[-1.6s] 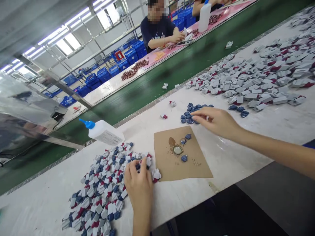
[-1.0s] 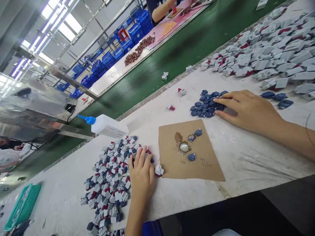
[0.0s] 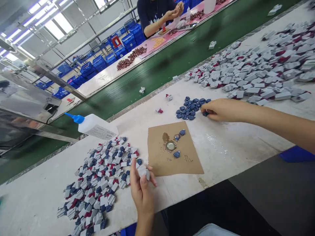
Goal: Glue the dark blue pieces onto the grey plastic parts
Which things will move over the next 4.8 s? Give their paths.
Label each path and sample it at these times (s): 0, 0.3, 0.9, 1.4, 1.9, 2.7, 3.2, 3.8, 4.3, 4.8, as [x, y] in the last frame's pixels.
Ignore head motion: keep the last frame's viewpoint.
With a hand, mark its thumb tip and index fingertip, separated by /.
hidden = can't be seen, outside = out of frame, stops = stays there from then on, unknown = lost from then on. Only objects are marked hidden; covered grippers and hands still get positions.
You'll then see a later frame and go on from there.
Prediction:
grey plastic part with red insert: [143, 172] [161, 175] [170, 177] [152, 174] [157, 177] [158, 180] [127, 182] hidden hidden hidden
dark blue piece: [205, 113] [199, 119] [174, 171] [170, 148] [164, 159] [161, 176] hidden hidden hidden hidden
left hand: [141, 176]/[136, 161] [161, 171]/[162, 167] [177, 172]/[178, 169] [148, 173]/[157, 164] [164, 177]/[160, 171] [165, 180]/[163, 174] [137, 187]/[134, 171] [83, 132]/[80, 126] unknown
right hand: [210, 114]/[203, 115] [200, 122]/[200, 123] [181, 171]/[167, 166] [175, 145]/[171, 148] [164, 160]/[162, 155] [163, 176]/[166, 181] [153, 156]/[144, 145] unknown

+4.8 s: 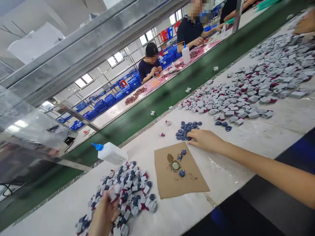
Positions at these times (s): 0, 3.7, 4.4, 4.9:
grey plastic part: [112, 195] outside [166, 208] [165, 207]
dark blue piece: hidden hidden [175, 162] [174, 169]
left hand: [112, 191]/[117, 191] outside [165, 209]/[164, 202] [165, 211]/[163, 204]
right hand: [189, 140]/[190, 139] [199, 178]/[196, 176] [176, 165]/[171, 162] [175, 170]/[179, 169]

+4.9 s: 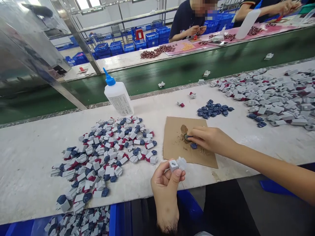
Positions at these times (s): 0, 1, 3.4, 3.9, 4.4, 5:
dark blue piece: [188, 137] [194, 145] hidden hidden hidden hidden
grey plastic part with red insert: hidden hidden hidden hidden [78, 180] [146, 166]
left hand: [179, 168]/[173, 162] [184, 164]/[171, 158] [58, 102]/[52, 99] unknown
right hand: [190, 138]/[192, 139] [195, 155]/[197, 150] unknown

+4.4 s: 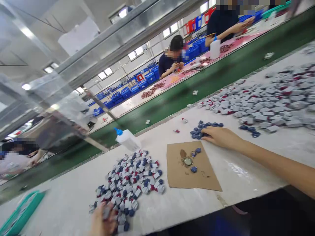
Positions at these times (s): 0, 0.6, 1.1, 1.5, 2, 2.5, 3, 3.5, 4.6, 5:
grey plastic part with red insert: [106, 211] [153, 196] [162, 198] [161, 195] [164, 195] [166, 194] [170, 192] [180, 179] [170, 172] [175, 162]
dark blue piece: [203, 134] [200, 138] [184, 159] [186, 162] [188, 165] [185, 163] [186, 163] [189, 158] hidden hidden
left hand: [110, 203]/[110, 204] [156, 197]/[153, 191] [161, 198]/[161, 189] [162, 198]/[161, 194] [164, 197]/[164, 196] [165, 195]/[165, 193] [169, 192]/[167, 188] [181, 181]/[179, 176] [171, 175]/[164, 170] [176, 168]/[173, 163]
right hand: [203, 136]/[203, 134] [199, 142]/[198, 141] [184, 162]/[181, 158] [185, 164]/[184, 161] [188, 168]/[185, 162] [189, 162]/[186, 160] [190, 162]/[190, 164] [190, 162]/[187, 159] [189, 192]/[184, 196] [210, 161]/[209, 161]

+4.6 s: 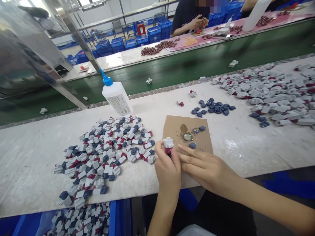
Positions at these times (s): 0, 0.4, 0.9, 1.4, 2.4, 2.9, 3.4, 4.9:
grey plastic part with red insert: [168, 144] [175, 135] [178, 139] [162, 138] [163, 150] [159, 152] [165, 154] [175, 163]
dark blue piece: hidden hidden hidden hidden hidden [192, 135] [186, 138] [183, 160]
left hand: [170, 148]/[161, 141] [174, 142]/[171, 135] [176, 144]/[174, 136] [166, 140]/[160, 136] [165, 149]/[167, 155] [163, 153]/[163, 153] [166, 155]/[162, 146] [178, 167]/[174, 160]
right hand: [189, 168]/[182, 171] [222, 140]/[218, 140] [214, 113]/[205, 104] [206, 114]/[203, 113] [204, 138]/[202, 136] [198, 140]/[192, 137] [185, 133]/[180, 132] [183, 163]/[180, 163]

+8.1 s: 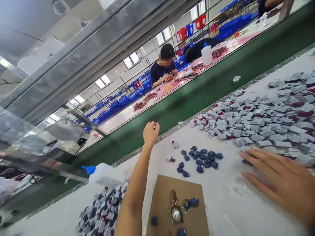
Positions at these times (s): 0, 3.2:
grey plastic part: [155, 127] outside
left hand: [158, 126]/[158, 128] outside
right hand: [244, 176]/[237, 154] [182, 221]/[179, 210]

